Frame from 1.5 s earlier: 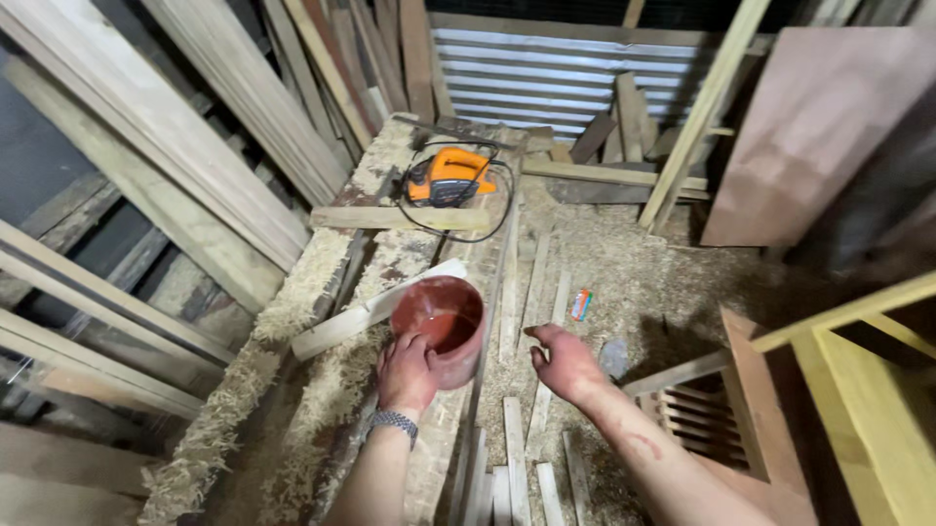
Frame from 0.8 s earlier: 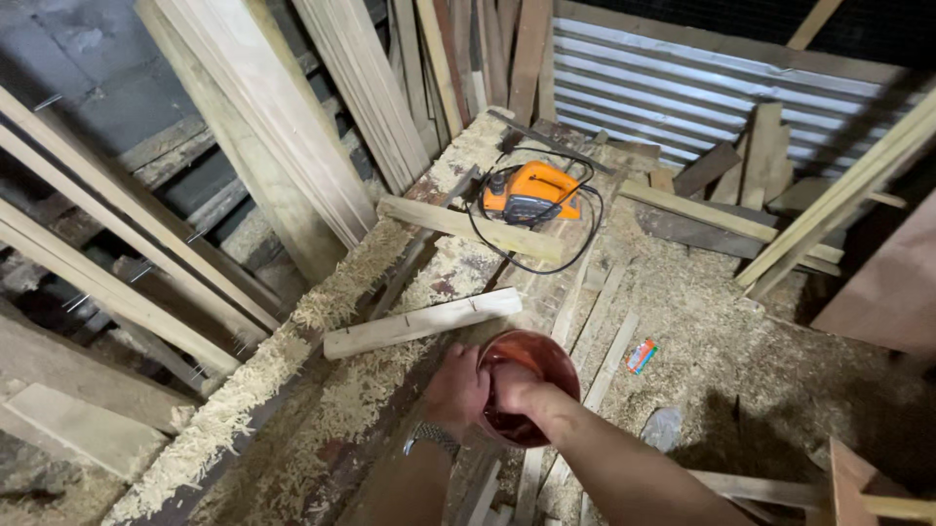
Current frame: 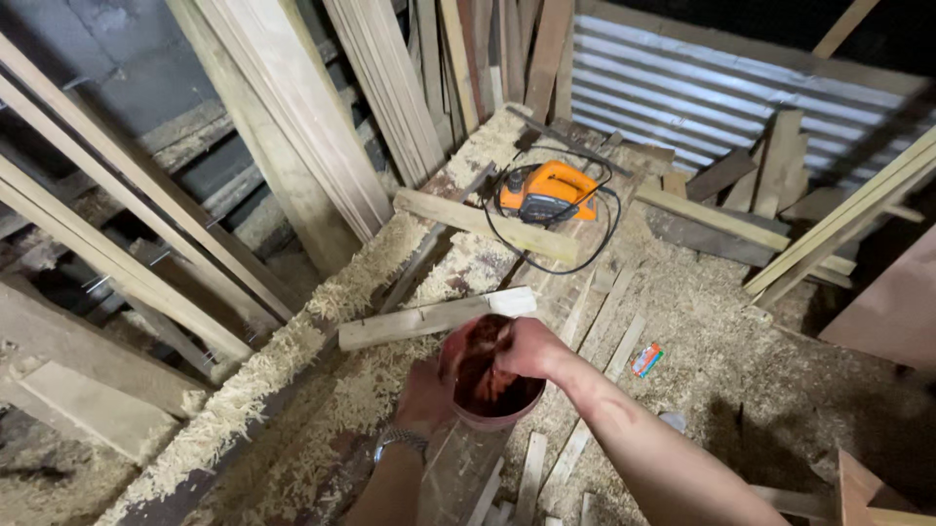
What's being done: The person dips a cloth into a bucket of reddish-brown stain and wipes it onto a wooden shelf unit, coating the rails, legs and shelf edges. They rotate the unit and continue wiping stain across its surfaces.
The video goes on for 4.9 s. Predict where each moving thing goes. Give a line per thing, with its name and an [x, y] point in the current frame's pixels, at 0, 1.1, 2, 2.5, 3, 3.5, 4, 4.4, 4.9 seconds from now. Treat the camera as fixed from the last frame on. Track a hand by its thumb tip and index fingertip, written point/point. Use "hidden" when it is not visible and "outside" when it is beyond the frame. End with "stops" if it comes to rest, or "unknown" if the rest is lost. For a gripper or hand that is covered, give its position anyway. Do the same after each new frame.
reddish-brown stained cloth: [487, 358] [500, 349] [503, 365] [501, 361] [497, 355] [504, 358] [495, 352] [492, 337] [492, 339]
left hand: [450, 371]/[438, 361] [485, 352]/[482, 322] [488, 324]/[488, 324] [488, 327]/[478, 331] [479, 326]/[470, 329] [492, 327]/[487, 333] [478, 324]/[485, 320] [488, 316]/[505, 311] [487, 315]/[506, 311]
right hand: [501, 358]/[506, 345] [523, 318]/[501, 330] [517, 325]/[488, 336] [503, 319]/[483, 321] [499, 330]/[495, 326] [503, 317]/[478, 334] [498, 331]/[502, 330] [488, 335]/[498, 329] [494, 343]/[505, 331]

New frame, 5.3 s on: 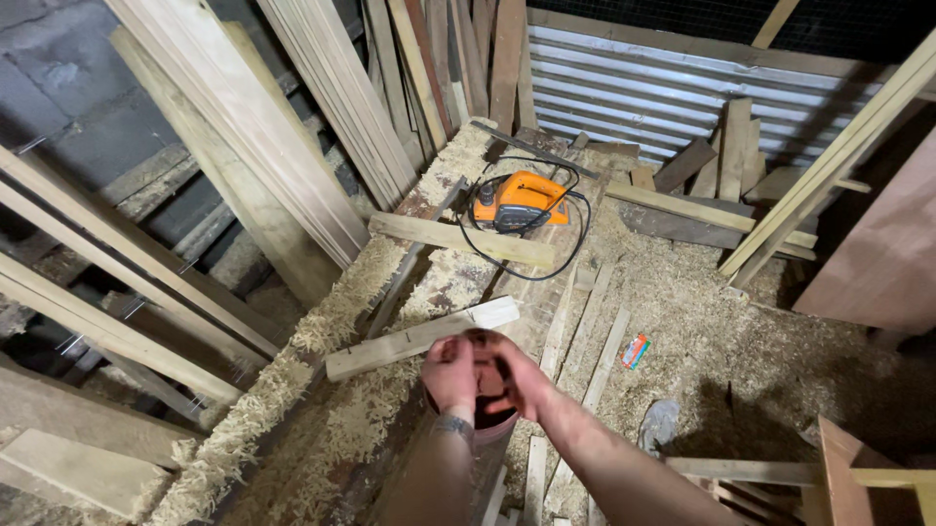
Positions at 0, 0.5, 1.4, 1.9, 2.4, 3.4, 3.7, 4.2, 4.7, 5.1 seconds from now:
reddish-brown stained cloth: [487, 371] [480, 367] [473, 354] [467, 355] [463, 353] [523, 361] [556, 381] [587, 404] [482, 344] [462, 322]
left hand: [466, 339]/[466, 339] [467, 335]/[469, 346] [448, 339]/[465, 328] [459, 336]/[476, 323] [462, 336]/[481, 323] [485, 380]/[485, 360] [527, 368]/[529, 348] [609, 388]/[584, 357] [512, 355]/[483, 331] [489, 335]/[460, 314]
right hand: [491, 349]/[483, 340] [484, 336]/[472, 337] [467, 356]/[479, 346] [463, 362]/[471, 352] [465, 367]/[471, 349] [548, 340]/[520, 345] [588, 369]/[554, 370] [633, 399]/[587, 390] [501, 309]/[470, 313] [495, 289]/[466, 297]

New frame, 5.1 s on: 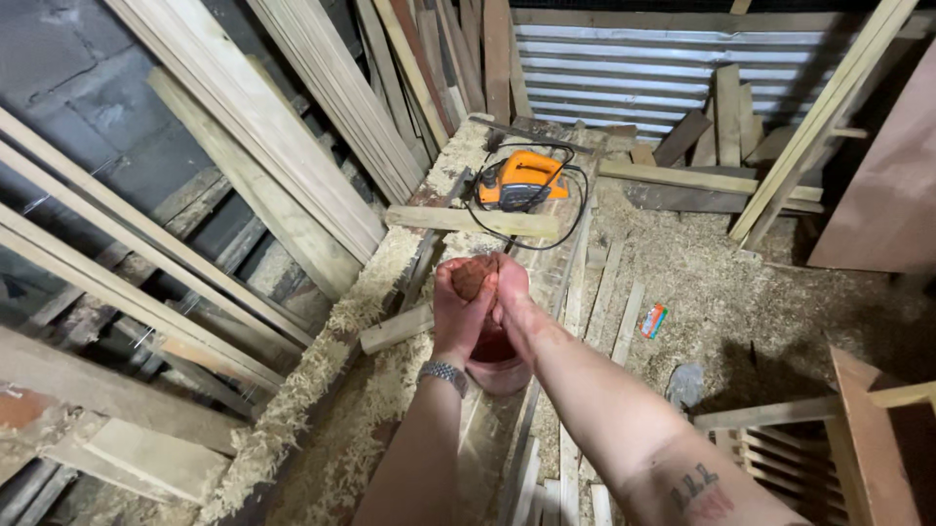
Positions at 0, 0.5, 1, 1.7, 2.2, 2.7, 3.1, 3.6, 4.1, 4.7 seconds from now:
reddish-brown stained cloth: [471, 278] [467, 288] [557, 281] [741, 338] [770, 416] outside outside outside hidden hidden
left hand: [494, 279]/[467, 266] [468, 268]/[446, 267] [515, 266]/[532, 260] [757, 334]/[748, 310] [789, 392]/[790, 383] outside outside outside outside unknown
right hand: [499, 249]/[474, 259] [505, 253]/[481, 266] [607, 312]/[584, 316] [769, 416]/[760, 407] [759, 431]/[769, 428] outside outside outside unknown

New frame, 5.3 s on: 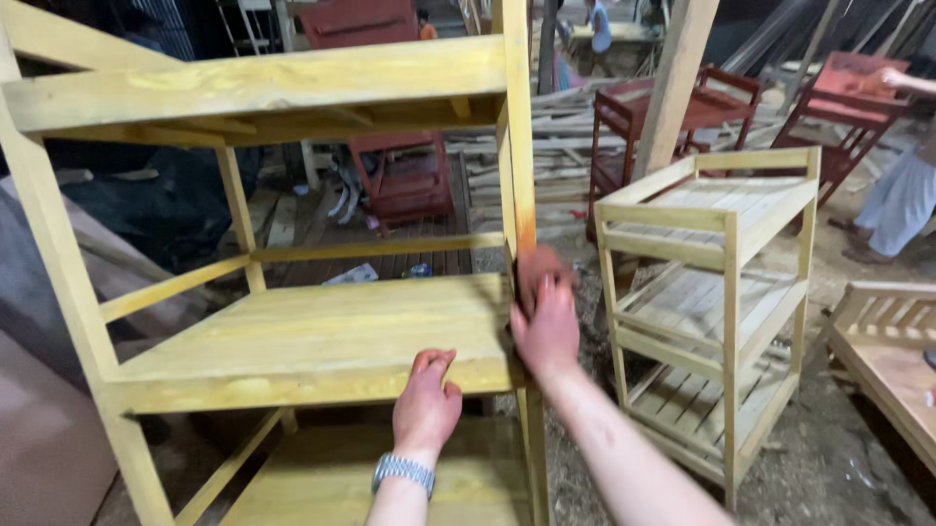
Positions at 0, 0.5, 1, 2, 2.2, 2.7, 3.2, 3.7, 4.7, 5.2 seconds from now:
reddish-brown stained cloth: [540, 273] [529, 123] [534, 296] [541, 365] [539, 336] [545, 364] [576, 402] [518, 482] [452, 358] [328, 375]
left hand: [449, 385]/[454, 353] [451, 385]/[455, 351] [459, 370]/[457, 356] [454, 382]/[453, 354] [456, 382]/[455, 351] [453, 388]/[455, 351] [484, 425]/[472, 372] [490, 458]/[490, 432] [281, 417]/[286, 370] [276, 434]/[270, 361]
right hand: [513, 307]/[548, 277] [502, 167]/[536, 119] [512, 340]/[529, 305] [523, 402]/[545, 372] [523, 373]/[541, 339] [530, 409]/[543, 376] [582, 392]/[594, 356] [553, 445]/[534, 418] [413, 370]/[454, 337] [287, 408]/[302, 355]

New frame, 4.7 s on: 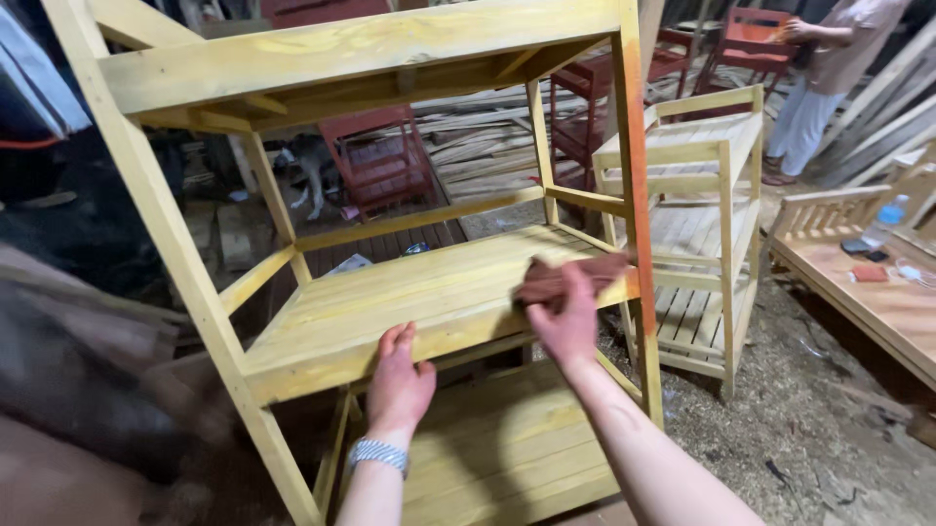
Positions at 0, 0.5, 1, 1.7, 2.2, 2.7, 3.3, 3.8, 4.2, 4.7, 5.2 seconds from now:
reddish-brown stained cloth: [566, 279] [443, 322] [604, 282] [505, 323] [539, 316] [602, 313] [526, 333] [573, 304] [588, 298] [498, 326] [618, 288]
left hand: [420, 363]/[407, 323] [409, 384]/[382, 322] [411, 385]/[404, 330] [406, 385]/[396, 339] stops
right hand: [531, 297]/[562, 261] [412, 360]/[414, 310] [588, 306]/[602, 267] [509, 355]/[490, 328] [522, 347]/[519, 309] [579, 325]/[600, 299] [518, 372]/[515, 322] [567, 312]/[574, 277] [592, 306]/[581, 293] [486, 342]/[498, 320] [605, 280]/[615, 274]

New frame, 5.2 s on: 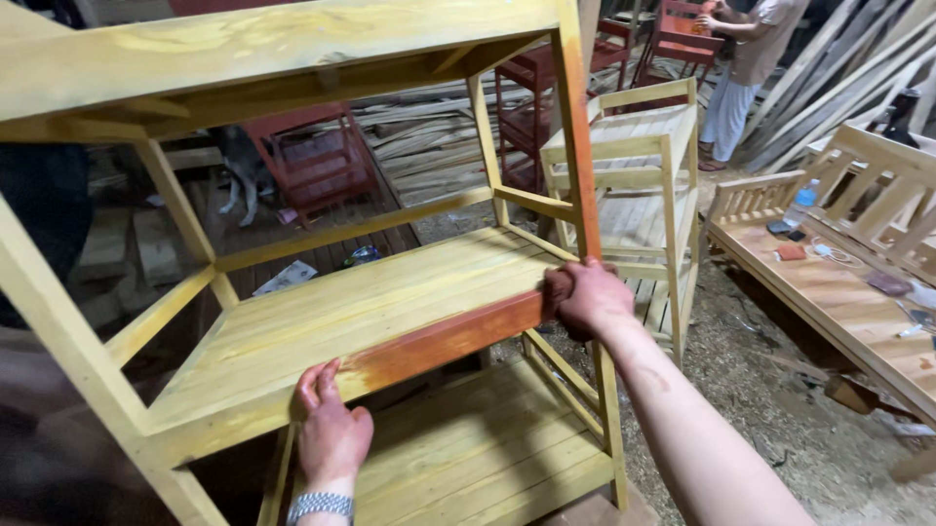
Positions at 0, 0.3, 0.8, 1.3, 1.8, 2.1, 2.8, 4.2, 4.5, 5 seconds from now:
reddish-brown stained cloth: [567, 291] [486, 319] [545, 295] [450, 330] [578, 292] [438, 387] [586, 315] [336, 384] [469, 336] [257, 431]
left hand: [353, 412]/[332, 360] [358, 411]/[336, 361] [349, 413]/[331, 360] [356, 413]/[330, 364] [357, 411]/[330, 361] [353, 418]/[327, 365] [357, 418]/[336, 355] [219, 470]/[186, 419] [198, 449]/[159, 416] [216, 431]/[213, 424]
right hand: [554, 284]/[564, 276] [483, 323]/[484, 310] [529, 290]/[538, 284] [440, 351]/[434, 325] [566, 315]/[569, 268] [459, 398]/[450, 360] [586, 306]/[611, 286] [340, 413]/[315, 378] [455, 359]/[479, 318] [246, 471]/[238, 422]

